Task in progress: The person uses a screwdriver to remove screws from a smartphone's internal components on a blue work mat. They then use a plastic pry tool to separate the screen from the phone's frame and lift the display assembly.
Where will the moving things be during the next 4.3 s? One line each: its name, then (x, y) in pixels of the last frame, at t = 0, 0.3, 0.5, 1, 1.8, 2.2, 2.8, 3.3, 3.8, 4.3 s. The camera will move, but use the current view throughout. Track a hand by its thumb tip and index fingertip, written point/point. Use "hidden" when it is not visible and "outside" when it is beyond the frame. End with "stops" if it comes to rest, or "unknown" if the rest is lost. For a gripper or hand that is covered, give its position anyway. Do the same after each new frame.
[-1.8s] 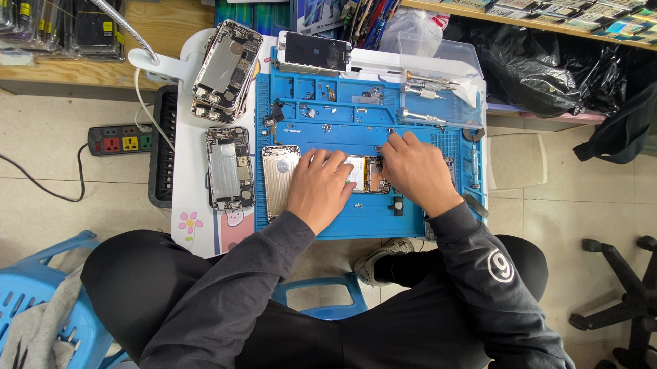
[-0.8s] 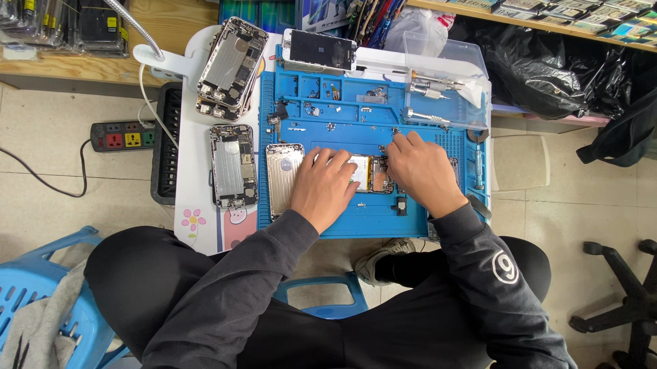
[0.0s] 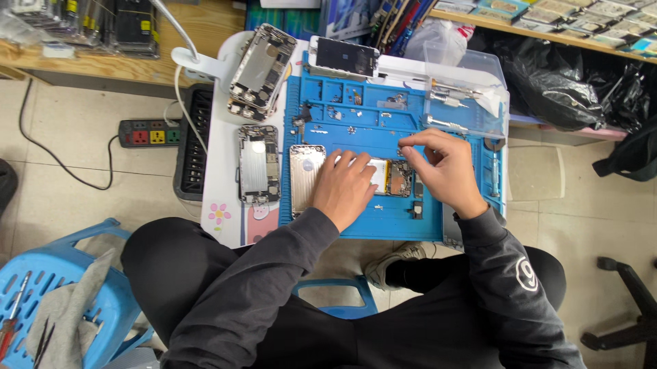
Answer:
right hand: (406, 148)/(397, 144) (369, 105)/(364, 97) (361, 93)/(357, 89) (356, 97)/(352, 93) (413, 129)/(413, 130) (418, 186)/(416, 183) (413, 174)/(412, 172) (410, 174)/(411, 173) (406, 173)/(410, 174) (400, 152)/(401, 151)

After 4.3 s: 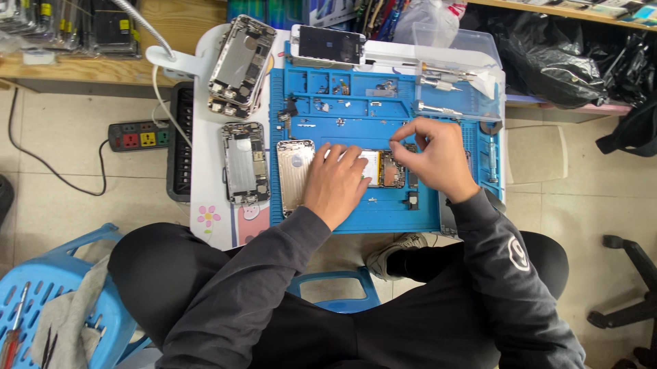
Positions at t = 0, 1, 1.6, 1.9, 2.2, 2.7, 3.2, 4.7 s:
left hand: (368, 177)/(363, 164) (368, 176)/(359, 166) (370, 174)/(362, 164) (368, 176)/(361, 165) (369, 177)/(362, 165) (371, 179)/(369, 167) (379, 181)/(379, 171) (379, 161)/(376, 162)
right hand: (392, 142)/(392, 141) (346, 79)/(340, 79) (391, 110)/(388, 111) (413, 161)/(413, 158) (392, 166)/(387, 166) (394, 166)/(393, 164) (396, 175)/(397, 171) (397, 171)/(396, 171)

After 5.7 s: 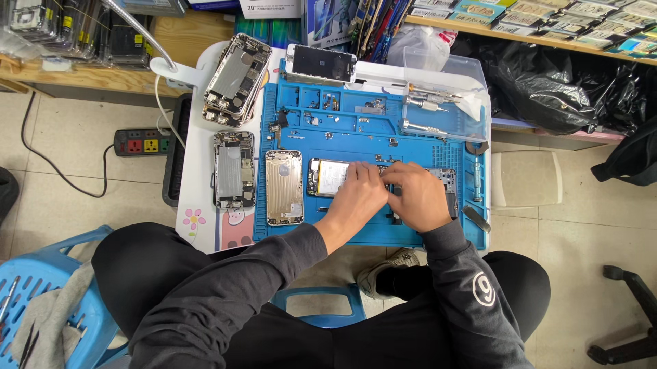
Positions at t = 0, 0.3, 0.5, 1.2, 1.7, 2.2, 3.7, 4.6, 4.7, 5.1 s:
left hand: (374, 178)/(368, 173) (373, 179)/(367, 175) (371, 177)/(366, 175) (372, 173)/(364, 173) (366, 175)/(364, 175) (368, 184)/(369, 178) (369, 189)/(364, 186) (360, 186)/(359, 182) stops

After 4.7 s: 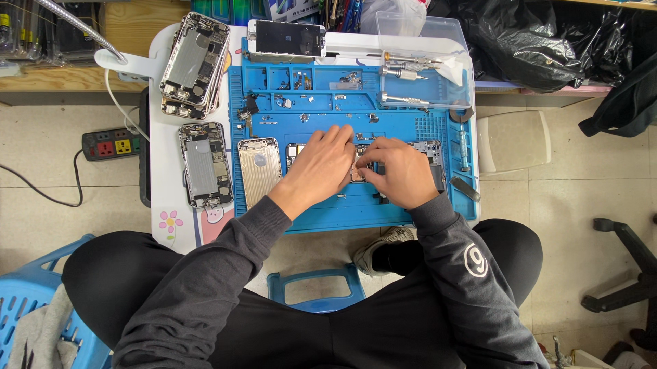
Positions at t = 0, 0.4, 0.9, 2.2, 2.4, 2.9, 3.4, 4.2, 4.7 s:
left hand: (342, 168)/(340, 164) (340, 164)/(340, 162) (345, 168)/(345, 167) (348, 171)/(345, 167) (339, 173)/(341, 163) (332, 183)/(334, 150) (333, 182)/(334, 150) (331, 184)/(331, 160) (326, 185)/(338, 143)
right hand: (363, 169)/(361, 165) (363, 169)/(361, 166) (364, 168)/(361, 166) (363, 169)/(360, 167) (362, 169)/(360, 166) (354, 159)/(354, 157) (351, 154)/(351, 157) (358, 163)/(358, 158) (361, 180)/(361, 135)

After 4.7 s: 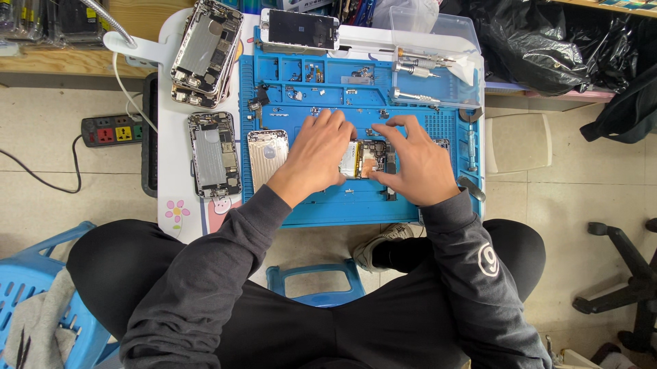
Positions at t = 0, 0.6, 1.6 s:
left hand: (336, 179)/(350, 137) (351, 182)/(365, 136) (353, 184)/(350, 186)
right hand: (373, 176)/(375, 130) (377, 163)/(375, 160) (378, 187)/(380, 202)

